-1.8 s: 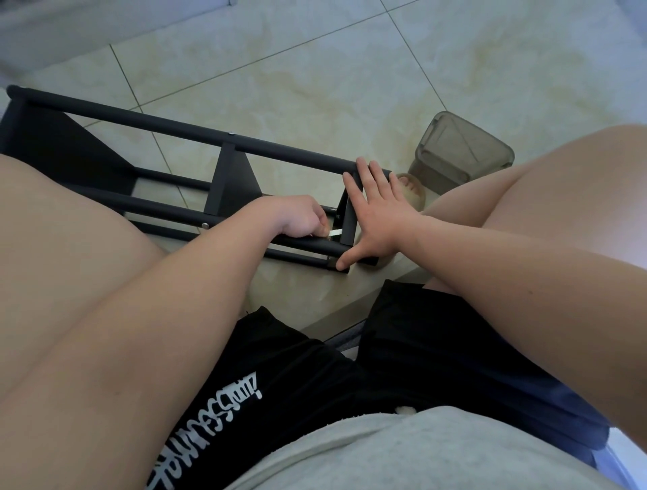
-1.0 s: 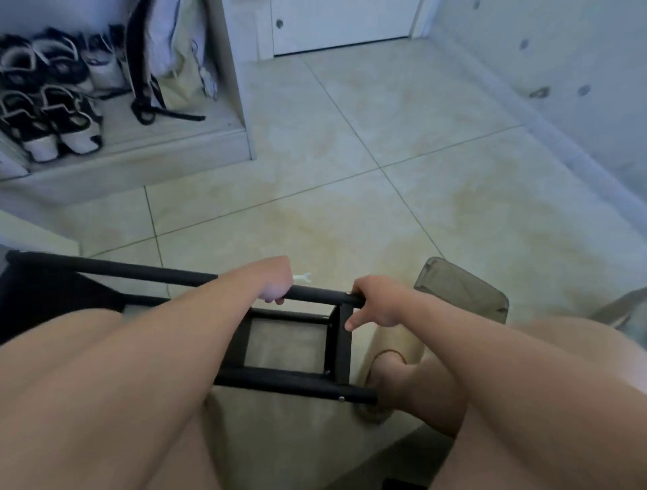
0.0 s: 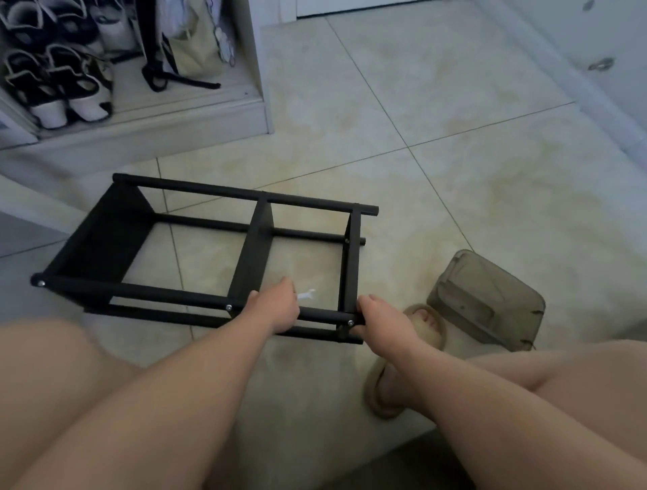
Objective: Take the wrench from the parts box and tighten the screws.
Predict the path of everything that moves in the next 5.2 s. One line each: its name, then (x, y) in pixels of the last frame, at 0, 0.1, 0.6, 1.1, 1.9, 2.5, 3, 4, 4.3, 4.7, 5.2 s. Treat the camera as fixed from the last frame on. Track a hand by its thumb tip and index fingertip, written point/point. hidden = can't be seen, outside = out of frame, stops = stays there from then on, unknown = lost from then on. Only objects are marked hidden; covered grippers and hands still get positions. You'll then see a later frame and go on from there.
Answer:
black three-tier shelf rack: (217, 260) (217, 259) (223, 259) (221, 253) (232, 244) stops
small silver wrench: (303, 295) (303, 300) (314, 293) (318, 299) (337, 299) (339, 289) (339, 293) (337, 296) (335, 300) (335, 304) (326, 299)
left hand: (289, 294)/(289, 296) (287, 302)/(287, 304) (300, 293)/(300, 301) (308, 294)/(315, 296) (334, 299)/(337, 298) (338, 281)/(336, 281) (337, 286)/(337, 286) (331, 289)/(334, 293) (326, 297)/(330, 300) (327, 306)/(330, 308) (317, 303)/(321, 303)
right hand: (351, 326)/(359, 316) (352, 329)/(358, 320) (355, 327)/(366, 294) (339, 335)/(346, 265) (337, 322)/(345, 265) stops

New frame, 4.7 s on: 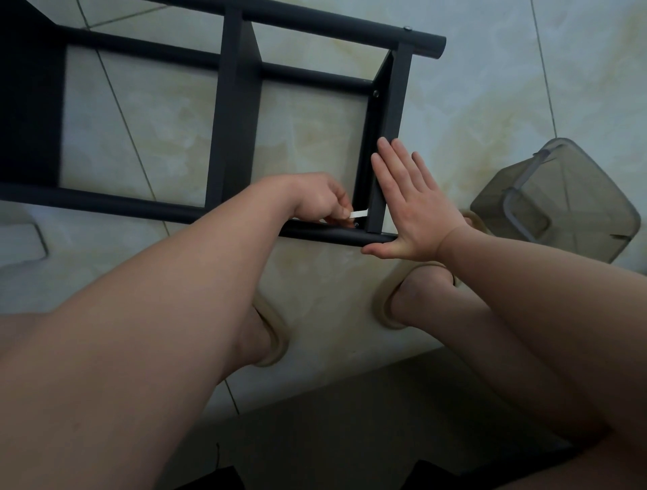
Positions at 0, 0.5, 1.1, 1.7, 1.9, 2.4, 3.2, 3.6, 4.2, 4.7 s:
small silver wrench: (357, 214) (345, 205) (366, 191) (361, 188) (367, 182) (365, 194) (364, 197) (361, 198) (356, 205) (353, 214)
left hand: (345, 214)/(349, 220) (331, 209)/(337, 211) (359, 186)/(363, 185) (362, 172)/(361, 176) (368, 173)/(368, 173) (366, 183)/(366, 191) (360, 186)/(363, 194) (356, 187)/(360, 195) (345, 198)/(350, 204) (343, 215)/(348, 220)

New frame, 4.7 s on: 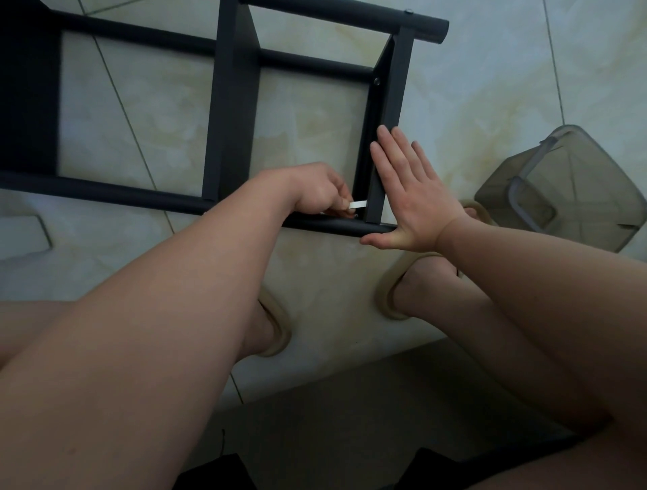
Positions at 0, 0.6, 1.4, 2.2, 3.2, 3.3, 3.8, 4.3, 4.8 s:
small silver wrench: (356, 204) (351, 202) (363, 171) (365, 186) (357, 196) (356, 198) (354, 206) (337, 189) outside
left hand: (345, 205)/(351, 210) (339, 204)/(345, 200) (358, 161)/(360, 163) (365, 178)/(365, 184) (346, 187)/(353, 193) (343, 190)/(351, 196) (337, 208)/(347, 212) (318, 186)/(309, 191) outside
right hand: (356, 230)/(377, 142) (357, 231)/(376, 143) (357, 230)/(377, 142) (356, 231)/(376, 143) (355, 231)/(376, 142) (356, 230)/(377, 142) (356, 231)/(376, 143) (360, 242)/(373, 141) (399, 77)/outside

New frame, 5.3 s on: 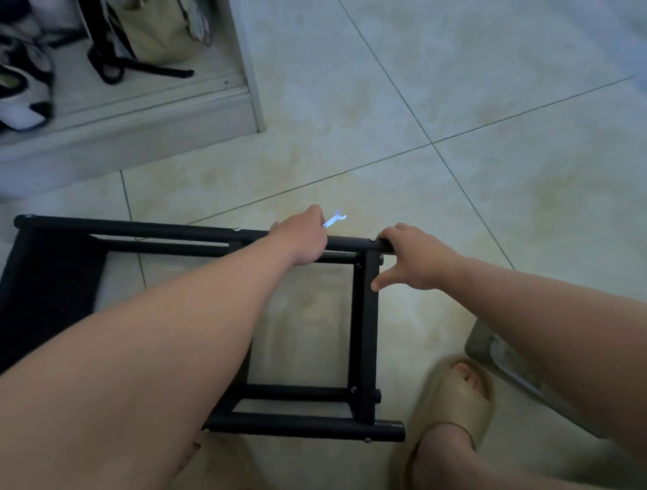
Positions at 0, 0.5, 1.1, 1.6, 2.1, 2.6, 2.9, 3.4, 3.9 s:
black three-tier shelf rack: (197, 323) (124, 435) outside outside outside outside outside stops
small silver wrench: (332, 220) (329, 321) outside outside outside outside outside outside outside
left hand: (313, 227)/(314, 229) (306, 323)/(311, 334) outside outside outside outside outside outside outside
right hand: (367, 288)/(378, 245) (388, 396)/(418, 349) outside outside outside/(413, 486) outside/(443, 487) outside/(445, 484) stops

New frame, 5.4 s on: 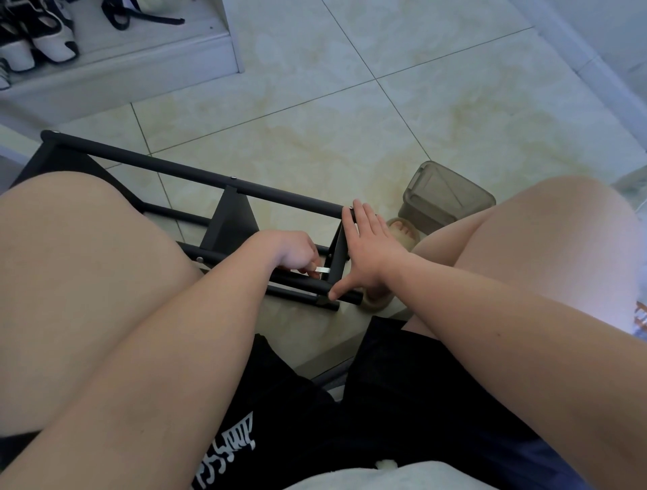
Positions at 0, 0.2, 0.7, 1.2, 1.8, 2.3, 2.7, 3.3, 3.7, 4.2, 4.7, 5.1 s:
small silver wrench: (321, 270) (321, 271) (319, 264) (328, 254) (328, 259) (328, 253) (329, 255) (327, 258) (325, 259) (327, 261) (323, 266) (320, 271)
left hand: (311, 265)/(313, 271) (311, 266)/(316, 269) (305, 260)/(318, 258) (325, 247)/(329, 244) (321, 249)/(323, 253) (318, 248)/(321, 258) (322, 251)/(324, 259) (314, 250)/(320, 262) (314, 253)/(318, 262) (320, 257)/(321, 260) (311, 266)/(320, 263) (310, 277)/(316, 273)

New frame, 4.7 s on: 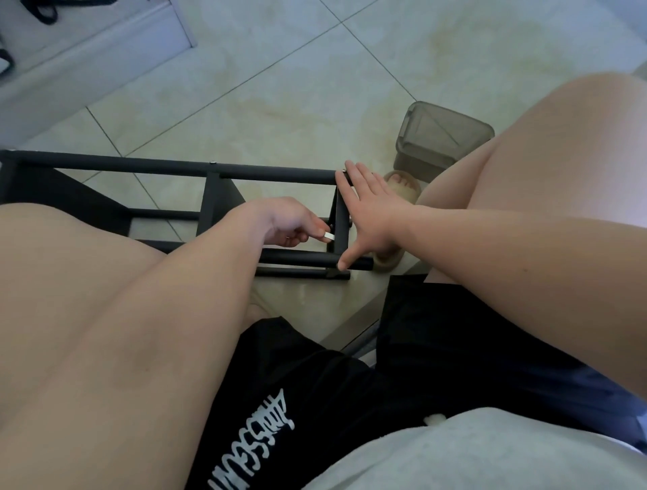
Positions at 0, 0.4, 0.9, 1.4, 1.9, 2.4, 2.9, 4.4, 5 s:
small silver wrench: (329, 235) (326, 242) (328, 229) (330, 214) (332, 218) (332, 226) (330, 228) (325, 242) (299, 147)
left hand: (317, 239)/(325, 234) (318, 250)/(324, 244) (320, 228)/(331, 226) (328, 208)/(329, 207) (330, 213)/(332, 217) (328, 221)/(330, 224) (325, 223)/(329, 227) (313, 243)/(311, 249) (276, 144)/(286, 146)
right hand: (332, 268)/(341, 166) (330, 268)/(340, 166) (331, 269)/(340, 166) (331, 268)/(341, 167) (331, 268)/(341, 167) (331, 268)/(340, 167) (330, 269)/(340, 167) (331, 270)/(340, 168) (337, 196)/(349, 179)

